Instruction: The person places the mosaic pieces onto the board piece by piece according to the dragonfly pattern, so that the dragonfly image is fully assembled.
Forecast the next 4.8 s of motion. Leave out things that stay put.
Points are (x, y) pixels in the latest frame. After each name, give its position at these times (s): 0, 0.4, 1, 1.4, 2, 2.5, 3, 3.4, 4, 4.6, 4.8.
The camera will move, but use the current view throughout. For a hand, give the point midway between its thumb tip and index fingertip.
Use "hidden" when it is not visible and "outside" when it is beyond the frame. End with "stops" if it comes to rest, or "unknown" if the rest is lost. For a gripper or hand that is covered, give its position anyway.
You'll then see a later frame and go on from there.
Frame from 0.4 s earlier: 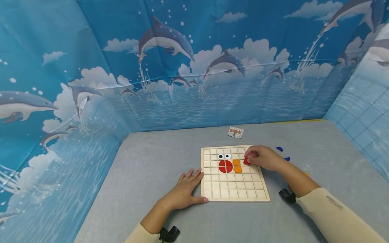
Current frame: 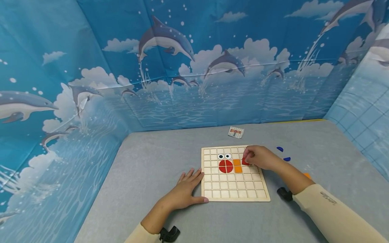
red quarter-circle tile: (292, 177) (292, 177) (292, 177) (292, 177) (292, 177) (292, 177) (292, 177) (291, 176) (291, 176) (292, 169) (294, 164)
right hand: (251, 160) (249, 162) (250, 161) (256, 154) (277, 149) (287, 163) (294, 171) (295, 174) (297, 177) (296, 171) (295, 167)

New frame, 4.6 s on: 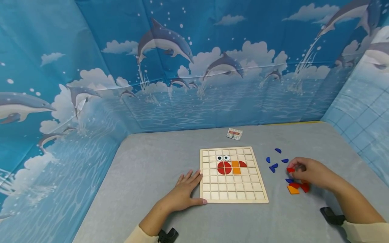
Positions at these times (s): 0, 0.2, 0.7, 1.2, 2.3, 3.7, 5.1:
red quarter-circle tile: (291, 170) (292, 166) (285, 163) (275, 167) (246, 168) (243, 170) (244, 171)
right hand: (294, 172) (293, 168) (284, 166) (275, 170) (252, 168) (251, 171) (269, 153)

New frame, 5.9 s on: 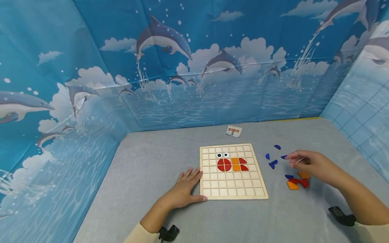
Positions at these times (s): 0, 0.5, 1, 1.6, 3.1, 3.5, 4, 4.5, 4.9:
orange square tile: (305, 175) (305, 175) (303, 174) (306, 177) (295, 169) (271, 165) (245, 162) (227, 160) (216, 162)
right hand: (292, 162) (304, 176) (308, 182) (309, 179) (302, 170) (277, 166) (252, 163) (232, 161) (223, 162)

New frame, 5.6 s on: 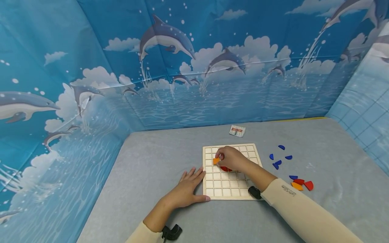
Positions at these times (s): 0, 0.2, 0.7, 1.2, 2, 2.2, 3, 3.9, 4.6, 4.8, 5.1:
orange square tile: (297, 186) (297, 186) (297, 186) (297, 186) (297, 186) (297, 186) (297, 186) (298, 187) (288, 183) (280, 179) (264, 173)
right hand: (222, 162) (222, 162) (222, 163) (226, 156) (256, 152) (267, 156) (293, 180) (301, 188) (292, 185) (284, 181) (268, 175)

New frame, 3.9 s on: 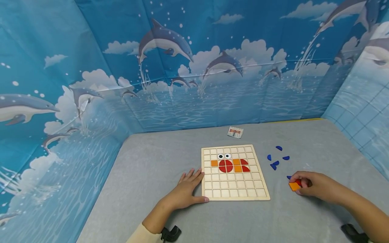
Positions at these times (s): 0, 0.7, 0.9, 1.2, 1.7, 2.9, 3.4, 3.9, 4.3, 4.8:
orange square tile: (295, 186) (286, 183) (277, 179) (262, 173) (238, 168) (215, 166) stops
right hand: (298, 188) (289, 185) (281, 181) (265, 175) (244, 169) (221, 168) stops

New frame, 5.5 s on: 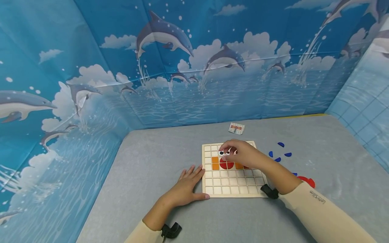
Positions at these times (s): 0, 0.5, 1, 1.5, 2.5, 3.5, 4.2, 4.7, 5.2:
red quarter-circle tile: (311, 183) (311, 183) (311, 183) (311, 183) (308, 181) (281, 165) (247, 156) (225, 157) (212, 158)
right hand: (228, 156) (257, 147) (281, 154) (297, 169) (309, 181) (283, 168) (250, 157) (232, 156) (219, 156)

